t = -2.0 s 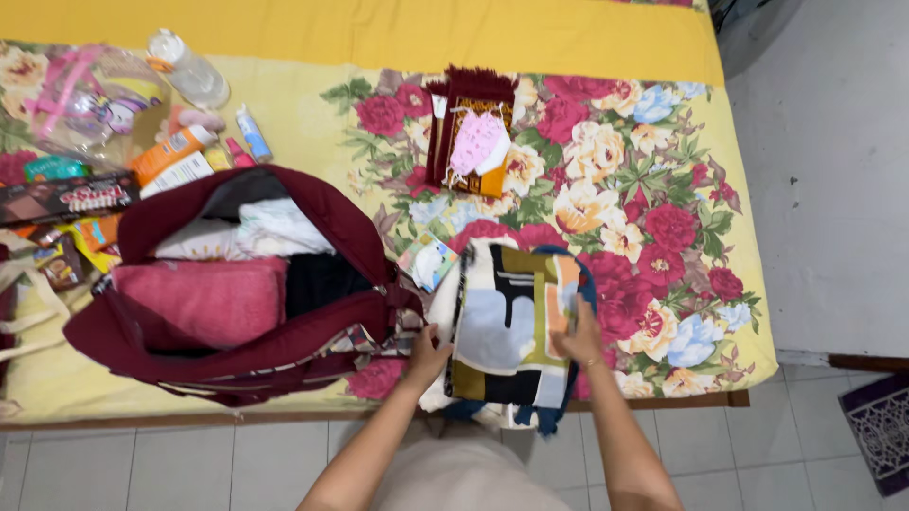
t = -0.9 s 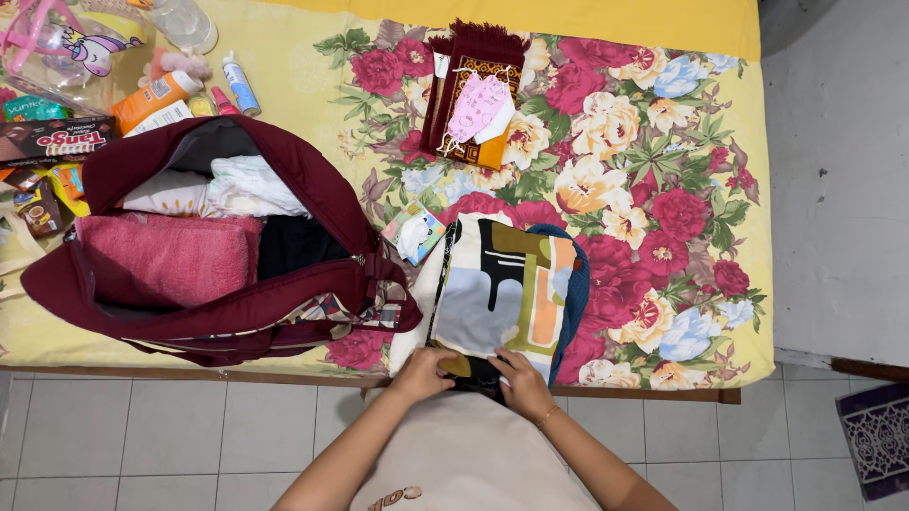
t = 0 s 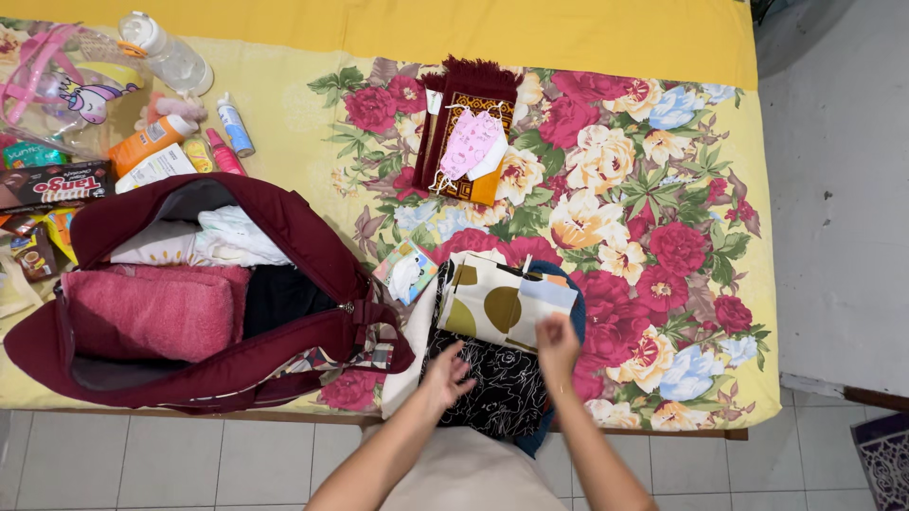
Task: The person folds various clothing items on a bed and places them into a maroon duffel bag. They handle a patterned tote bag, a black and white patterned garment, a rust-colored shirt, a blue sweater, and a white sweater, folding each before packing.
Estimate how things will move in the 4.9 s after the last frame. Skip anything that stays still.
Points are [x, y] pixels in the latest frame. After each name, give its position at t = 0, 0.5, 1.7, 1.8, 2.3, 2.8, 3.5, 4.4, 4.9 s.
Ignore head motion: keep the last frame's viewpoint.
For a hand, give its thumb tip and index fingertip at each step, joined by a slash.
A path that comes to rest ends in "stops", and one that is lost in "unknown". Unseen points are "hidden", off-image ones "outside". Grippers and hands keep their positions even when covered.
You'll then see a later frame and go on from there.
multicolored abstract-print cloth: [507, 304] [514, 305] [228, 288] [221, 287] [241, 294] [232, 293] [223, 300] [224, 298] [234, 296]
maroon duffel bag: [199, 294] [199, 294] [199, 294] [199, 294] [199, 294] [217, 305] [230, 314] [248, 308] [258, 312]
left hand: [460, 341]/[447, 347] [480, 308]/[474, 298] [161, 323]/[153, 294] [158, 312]/[143, 277] [203, 357]/[243, 274] [204, 233]/[175, 196] [143, 266]/[147, 248] [198, 366]/[221, 269] [255, 236]/[265, 225]
right hand: [536, 321]/[542, 323] [555, 314]/[550, 311] [294, 290]/[309, 258] [296, 295]/[312, 255] [233, 341]/[236, 279] [226, 329]/[227, 277] [228, 344]/[234, 292] [240, 381]/[230, 314] [226, 361]/[257, 353]

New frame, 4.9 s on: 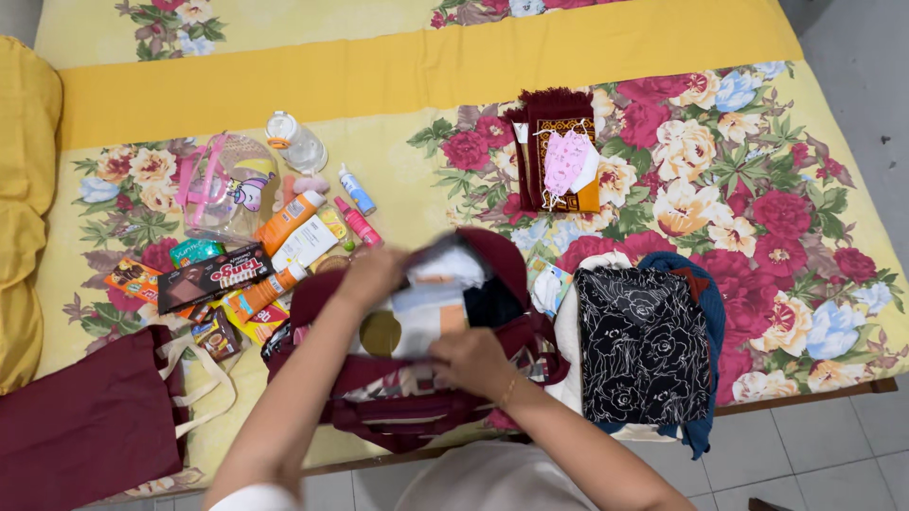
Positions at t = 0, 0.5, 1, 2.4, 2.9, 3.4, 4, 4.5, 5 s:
multicolored abstract-print cloth: [409, 321] [400, 323] [402, 331] [349, 353] stops
black garment with white floral pattern: [643, 345] [643, 345] [643, 345] [643, 345] [603, 337] [603, 324] [604, 339] [599, 312] [602, 309]
maroon duffel bag: [419, 335] [407, 334] [408, 344] [389, 343] stops
left hand: [401, 271]/[406, 259] [384, 334]/[382, 321] [366, 432]/[346, 412] [517, 403]/[514, 394] [565, 392]/[538, 377] [552, 366]/[558, 395] [587, 396]/[585, 391] [549, 343]/[577, 358] [568, 339]/[538, 350]
right hand: [419, 377]/[439, 367] [419, 333]/[409, 325] [375, 382]/[336, 359] [668, 288]/[665, 280] [596, 425]/[585, 371] [608, 382]/[597, 368] [643, 430]/[644, 391] [646, 321]/[638, 315] [657, 331]/[663, 337]

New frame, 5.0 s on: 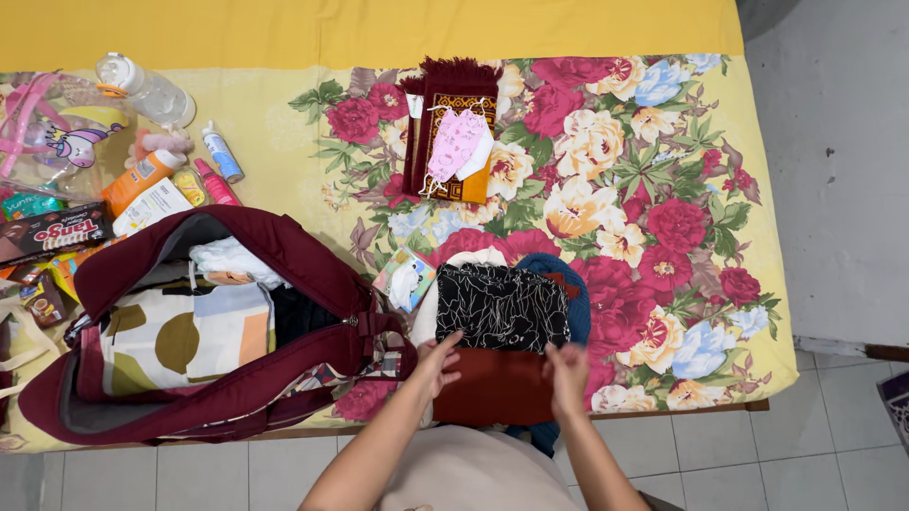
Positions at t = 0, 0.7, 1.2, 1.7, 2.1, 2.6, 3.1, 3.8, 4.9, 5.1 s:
black garment with white floral pattern: [501, 308] [523, 333] [281, 333] [245, 328] [207, 343] [234, 329] [227, 332] [251, 335] [156, 336] [156, 336]
rust-colored buttoned shirt: [494, 383] [494, 383] [494, 383] [494, 383] [494, 383] [494, 383] [494, 383] [494, 383] [497, 342] [490, 346]
maroon duffel bag: [213, 326] [213, 326] [213, 326] [213, 326] [193, 346] [206, 335] [235, 336] [237, 346] [199, 334] [199, 334]
left hand: [460, 335]/[436, 340] [482, 337]/[472, 307] [196, 366]/[186, 316] [193, 354]/[182, 323] [149, 368]/[138, 372] [183, 277]/[163, 235] [206, 271]/[188, 251] [167, 322]/[164, 315] [421, 418]/[425, 398] [441, 401]/[424, 378]
right hand: [549, 338]/[556, 344] [576, 339]/[564, 332] [381, 333]/[381, 295] [321, 342]/[335, 282] [199, 377]/[154, 348] [212, 391]/[180, 368] [207, 398]/[158, 366] [210, 385]/[203, 351] [479, 414]/[483, 385] [487, 425]/[491, 381]

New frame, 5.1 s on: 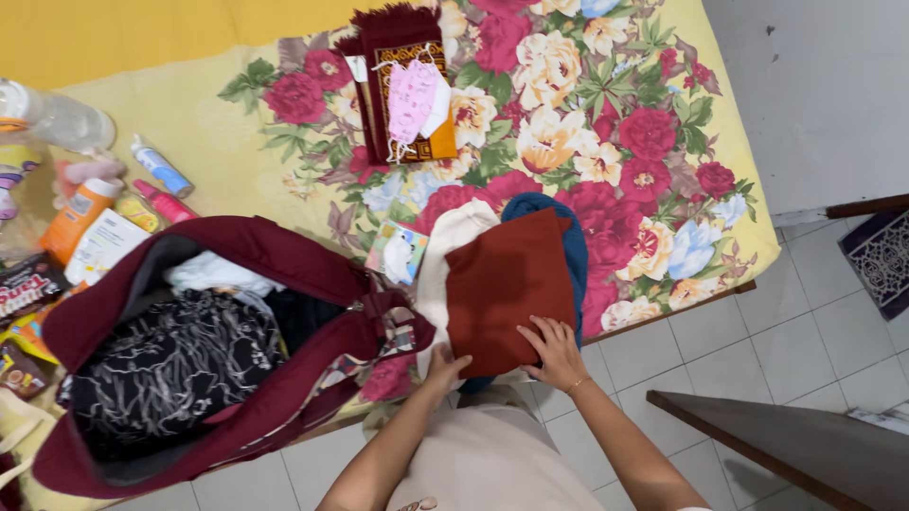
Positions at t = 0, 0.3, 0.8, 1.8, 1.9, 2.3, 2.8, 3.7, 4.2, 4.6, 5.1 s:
rust-colored buttoned shirt: [510, 294] [504, 293] [509, 271] [511, 268] [523, 269] [480, 281] [204, 341] [197, 355] [235, 362] [194, 371] [213, 358]
maroon duffel bag: [220, 352] [220, 352] [220, 352] [220, 352] [220, 352] [220, 352] [220, 352] [239, 355] [205, 372] [246, 357] [223, 349]
left hand: [472, 358]/[449, 341] [474, 356]/[467, 355] [450, 302]/[463, 311] [488, 286]/[504, 292] [474, 282]/[493, 276] [359, 328]/[379, 288] [135, 382]/[151, 357] [137, 405]/[139, 408] [177, 309]/[138, 277] [100, 353]/[95, 290] [125, 357]/[133, 341]
right hand: [524, 368]/[519, 326] [539, 357]/[526, 324] [559, 266]/[556, 254] [540, 268]/[532, 258] [550, 281]/[543, 262] [545, 298]/[522, 261] [299, 334]/[298, 315] [179, 411]/[113, 383] [206, 430]/[153, 394] [235, 412]/[200, 353] [219, 379]/[200, 322]

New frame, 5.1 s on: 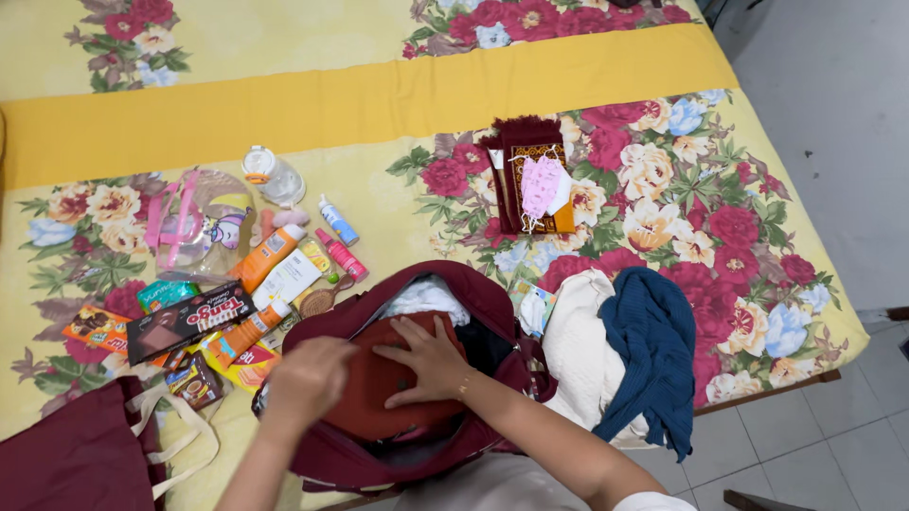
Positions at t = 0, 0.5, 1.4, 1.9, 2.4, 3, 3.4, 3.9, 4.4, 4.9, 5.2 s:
rust-colored buttoned shirt: [392, 380] [389, 387] [361, 385] [357, 385] [379, 386] stops
blue knit sweater: [650, 352] [650, 352] [650, 352] [650, 352] [650, 352] [645, 347] [674, 325] [663, 307] stops
pink and white face masks: [544, 186] [544, 186] [544, 186] [544, 186] [544, 186] [544, 186] [544, 186] [552, 185] [557, 179] [591, 179] [591, 179]
maroon duffel bag: [405, 372] [405, 379] [399, 381] [391, 383] stops
left hand: [342, 368]/[352, 354] [468, 416]/[465, 371] [440, 419]/[456, 375] [446, 409]/[452, 367] [547, 456]/[545, 416] [597, 426]/[584, 398] [593, 411]/[580, 387] [531, 424]/[521, 402] [523, 422]/[518, 407] [522, 416]/[522, 406] [534, 420]/[529, 401]
right hand: [394, 400]/[382, 349] [503, 307]/[497, 281] [454, 399]/[462, 386] [482, 400]/[481, 395] [577, 397]/[580, 374] [657, 326]/[669, 315] [640, 285]/[655, 265] [533, 197]/[537, 213] [547, 194]/[552, 198] [534, 227]/[515, 235] [537, 182]/[533, 180]

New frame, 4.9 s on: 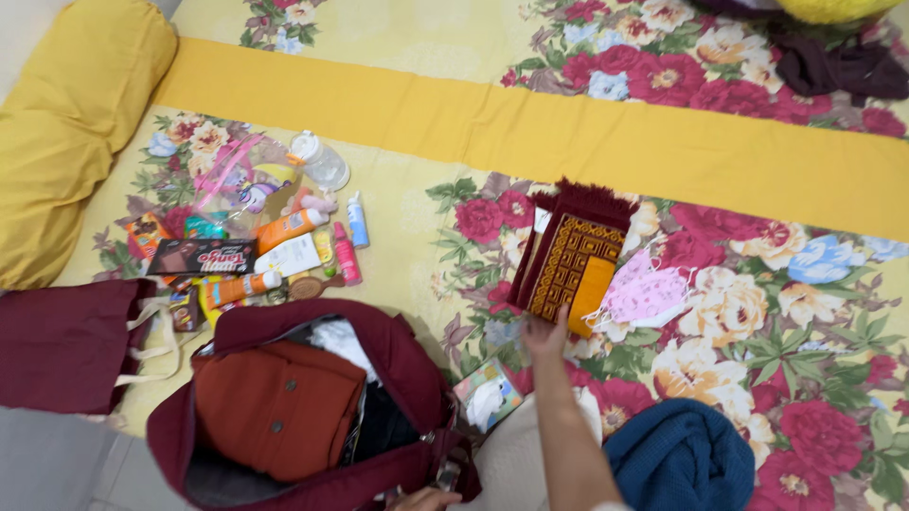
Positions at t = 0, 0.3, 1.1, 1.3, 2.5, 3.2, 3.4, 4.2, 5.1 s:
maroon and gold prayer mat: [571, 260] [571, 252] outside outside [262, 388] [240, 388] [263, 386] [256, 379] [252, 395]
maroon duffel bag: [305, 409] [305, 409] [305, 409] [305, 409] [305, 409] [320, 400] [315, 395] [332, 376] [329, 388]
left hand: [444, 503]/[452, 490] outside/[449, 493] [481, 502]/[485, 449] outside/[401, 465] [253, 400]/[254, 396] [239, 442]/[226, 427] [233, 435]/[211, 434] [274, 309]/[266, 277] [224, 328]/[243, 304]
right hand: [567, 305]/[545, 304] [577, 260]/[577, 255] [585, 499]/[586, 446] outside/[501, 457] [314, 435]/[285, 388] [260, 437]/[246, 384] [256, 412]/[247, 367] [244, 423]/[258, 403] [287, 447]/[299, 417]

